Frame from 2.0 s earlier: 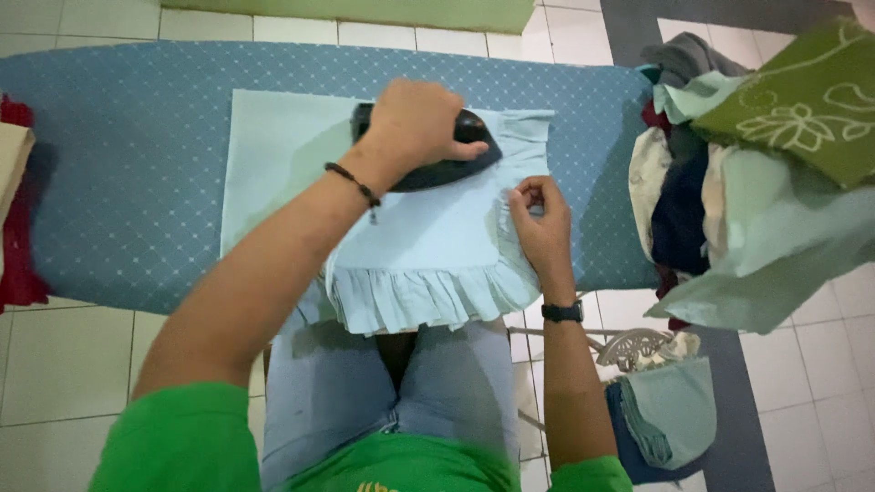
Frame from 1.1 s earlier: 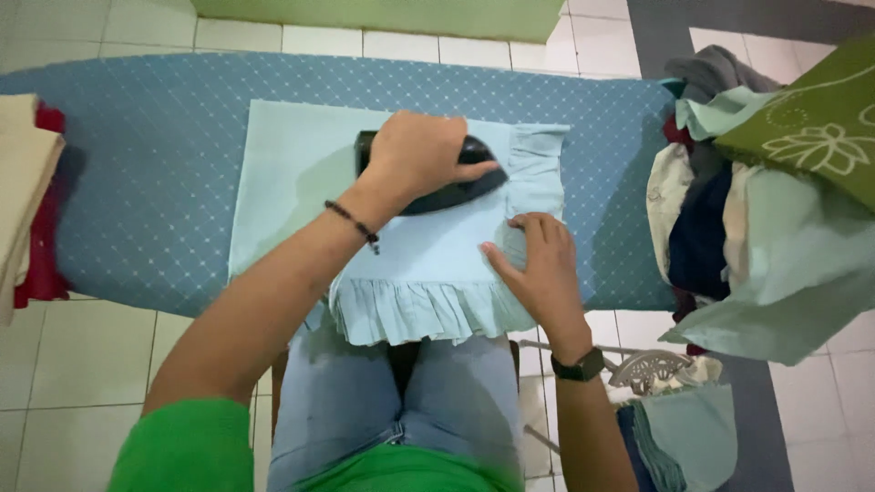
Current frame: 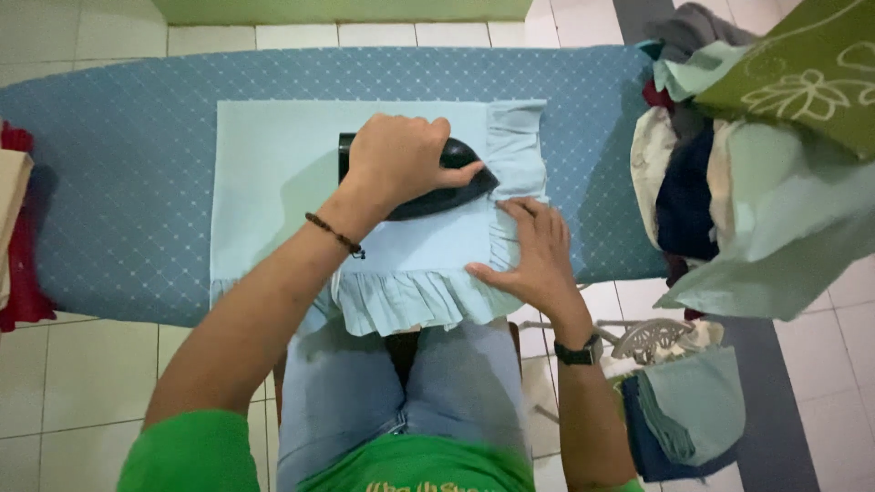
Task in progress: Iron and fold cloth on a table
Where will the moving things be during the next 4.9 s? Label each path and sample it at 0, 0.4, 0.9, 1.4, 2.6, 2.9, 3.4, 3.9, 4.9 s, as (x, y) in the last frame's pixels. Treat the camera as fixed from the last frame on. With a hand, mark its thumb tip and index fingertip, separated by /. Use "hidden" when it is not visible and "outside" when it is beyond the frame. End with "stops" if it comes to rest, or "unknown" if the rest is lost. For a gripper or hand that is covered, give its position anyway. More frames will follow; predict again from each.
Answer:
black clothes iron: (414, 175) (311, 212) (383, 197) (334, 214) (274, 222) (331, 221) (364, 219) (259, 210) (253, 170)
left hand: (475, 174)/(425, 155) (369, 214)/(320, 198) (454, 193)/(395, 181) (398, 222)/(348, 202) (330, 239)/(289, 208) (392, 244)/(351, 212) (420, 234)/(381, 202) (331, 208)/(267, 193) (326, 161)/(254, 147)
right hand: (466, 270)/(498, 205) (465, 274)/(501, 203) (457, 273)/(506, 194) (459, 270)/(506, 189) (453, 285)/(503, 189) (486, 296)/(532, 209) (505, 313)/(544, 229) (441, 313)/(448, 268) (453, 300)/(457, 261)

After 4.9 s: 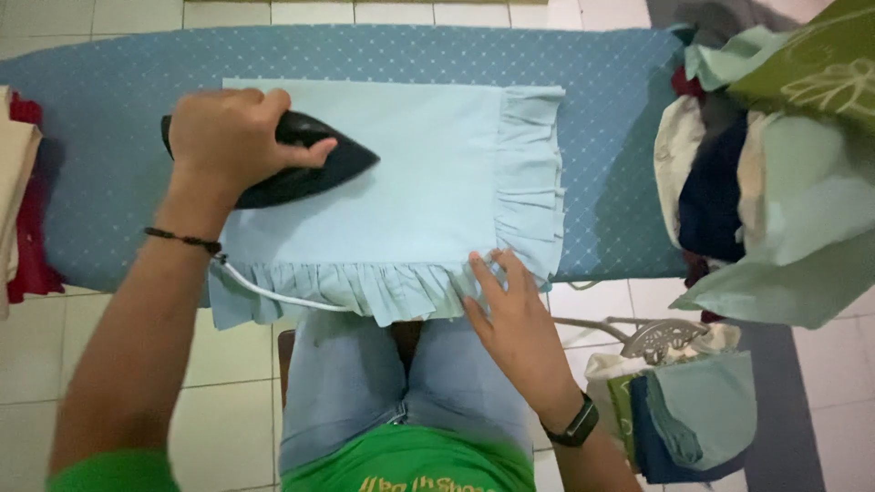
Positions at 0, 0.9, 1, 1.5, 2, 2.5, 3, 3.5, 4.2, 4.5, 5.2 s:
black clothes iron: (267, 157) (283, 129) (261, 131) (424, 104) (255, 101) (423, 90) (339, 109) (448, 77) (613, 106) (625, 109) (629, 115)
light blue ruffled cloth: (388, 201) (388, 201) (388, 201) (388, 201) (388, 201) (388, 201) (388, 201) (388, 201) (388, 201) (388, 201) (357, 179)
left hand: (341, 149)/(267, 132) (352, 117)/(283, 105) (336, 114)/(261, 105) (500, 102)/(439, 78) (325, 82)/(250, 66) (491, 90)/(428, 67) (405, 96)/(339, 91) (453, 48)/(447, 48) (624, 178)/(608, 161) (620, 185)/(618, 150) (493, 223)/(475, 158)
right hand: (469, 298)/(474, 258) (467, 319)/(472, 263) (461, 318)/(470, 261) (458, 323)/(473, 260) (466, 320)/(474, 265) (468, 323)/(478, 263) (449, 317)/(466, 258) (491, 384)/(527, 325) (436, 310)/(440, 271) (449, 289)/(450, 271) (413, 249)/(427, 206)

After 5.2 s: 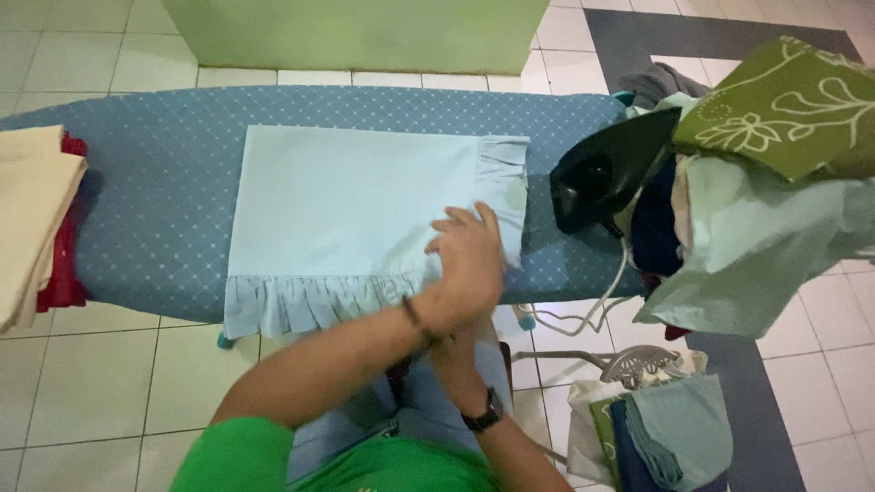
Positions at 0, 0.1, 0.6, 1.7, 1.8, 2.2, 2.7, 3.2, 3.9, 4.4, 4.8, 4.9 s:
black clothes iron: (608, 171) (608, 171) (608, 171) (608, 171) (608, 171) (608, 171) (608, 171) (608, 171) (608, 171) (615, 172) (613, 164) (538, 181)
light blue ruffled cloth: (376, 227) (375, 226) (471, 174) (357, 258) (360, 249) (358, 239) (356, 242) (373, 237) stops
left hand: (490, 269)/(473, 211) (477, 239)/(464, 201) (503, 71)/(503, 79) (289, 256)/(259, 236) (290, 257)/(258, 230) (271, 292)/(173, 242) (333, 241)/(308, 188) (352, 210)/(317, 151) (339, 295)/(328, 239) (307, 215)/(301, 210) (309, 215)/(301, 212) (304, 209)/(297, 203)
right hand: (419, 292)/(431, 253) (414, 292)/(426, 250) (378, 275)/(414, 236) (476, 198)/(465, 202) (463, 185)/(472, 168) (466, 202)/(501, 176) (493, 155)/(499, 151) (452, 190)/(482, 139) (529, 274)/(548, 263) (596, 204)/(619, 197) (661, 142)/(637, 154) (593, 161)/(580, 163)

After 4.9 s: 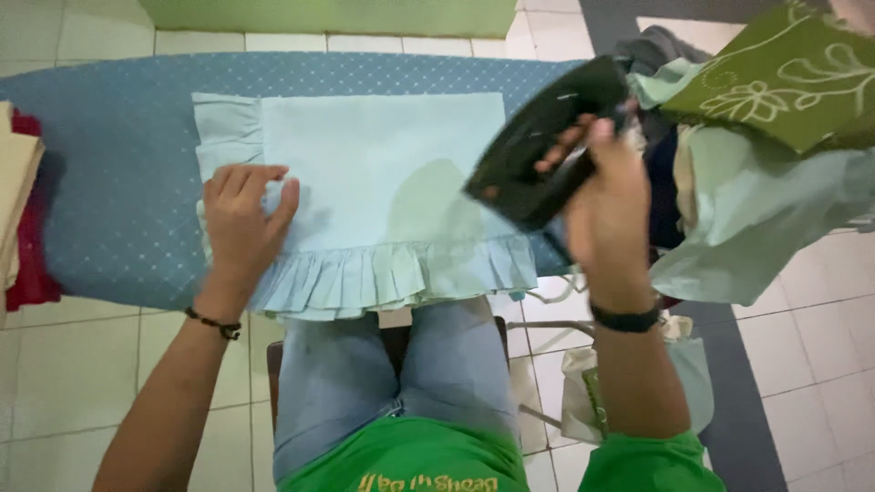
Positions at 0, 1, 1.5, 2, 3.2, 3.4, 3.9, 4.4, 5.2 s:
black clothes iron: (547, 146) (389, 220) (451, 205) (373, 207) (457, 188) (465, 189) (392, 171) (437, 160) (480, 132)
left hand: (296, 182)/(288, 175) (410, 228)/(386, 195) (504, 205)/(449, 191) (427, 213)/(368, 196) (519, 184)/(468, 168) (528, 183)/(476, 171) (458, 149)/(397, 149) (506, 135)/(457, 143) (544, 104)/(509, 104)
right hand: (598, 125)/(584, 127) (428, 309)/(435, 270) (486, 307)/(478, 264) (483, 300)/(472, 259) (511, 273)/(509, 257) (509, 260)/(514, 256) (510, 260)/(526, 239) (511, 252)/(534, 224) (501, 248)/(519, 220)

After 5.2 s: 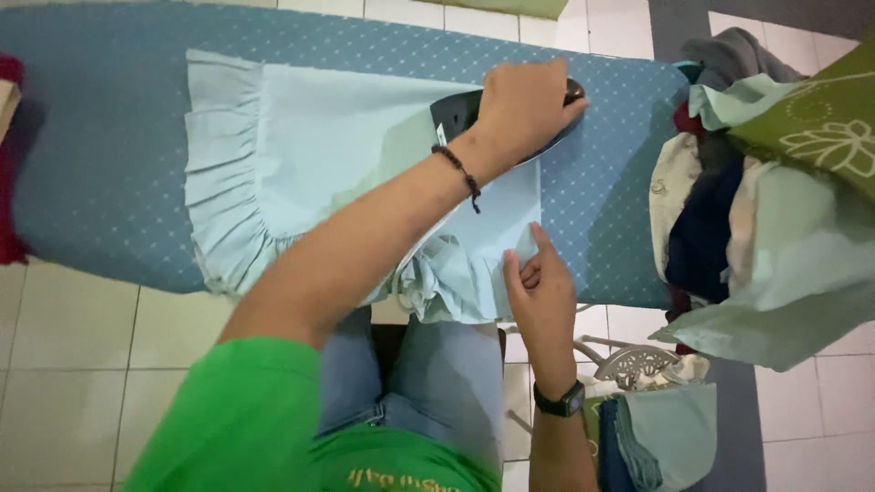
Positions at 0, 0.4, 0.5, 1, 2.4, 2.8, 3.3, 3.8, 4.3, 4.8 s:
black clothes iron: (506, 123) (337, 193) (316, 201) (341, 140) (357, 137) (367, 174) (491, 121) (368, 167) (518, 209) (325, 219)
left hand: (584, 99)/(544, 94) (365, 129)/(334, 145) (339, 129)/(309, 149) (360, 81)/(327, 64) (385, 69)/(362, 76) (408, 145)/(390, 126) (558, 95)/(533, 80) (423, 156)/(393, 141) (595, 225)/(555, 196) (396, 228)/(336, 206)
right hand: (509, 256)/(535, 226) (503, 244)/(533, 230) (501, 244)/(532, 230) (500, 249)/(530, 233) (471, 280)/(539, 225) (475, 275)/(544, 222) (477, 274)/(544, 221) (479, 271)/(557, 227) (501, 301)/(523, 284) (495, 307)/(517, 287)

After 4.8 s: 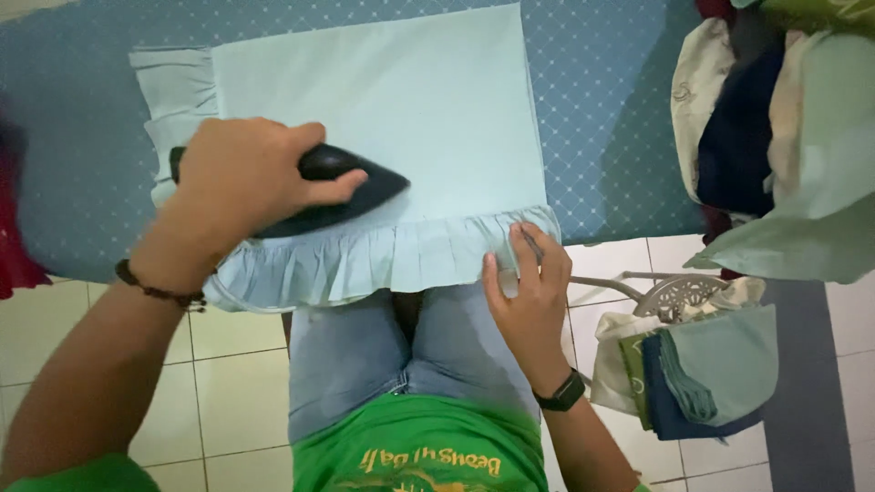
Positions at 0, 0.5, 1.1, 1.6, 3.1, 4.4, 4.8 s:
black clothes iron: (287, 187) (468, 180) (366, 180) (413, 140) (353, 95) (485, 63) (294, 47)
left hand: (365, 184)/(297, 171) (542, 189)/(506, 152) (446, 185)/(402, 148) (492, 134)/(439, 110) (440, 74)/(378, 58) (576, 45)/(521, 36) (366, 15)/(305, 5)
right hand: (491, 254)/(510, 228) (499, 272)/(511, 245) (513, 270)/(508, 248) (517, 272)/(509, 249) (491, 194)/(509, 194) (486, 202)/(515, 224) (486, 196)/(513, 218)

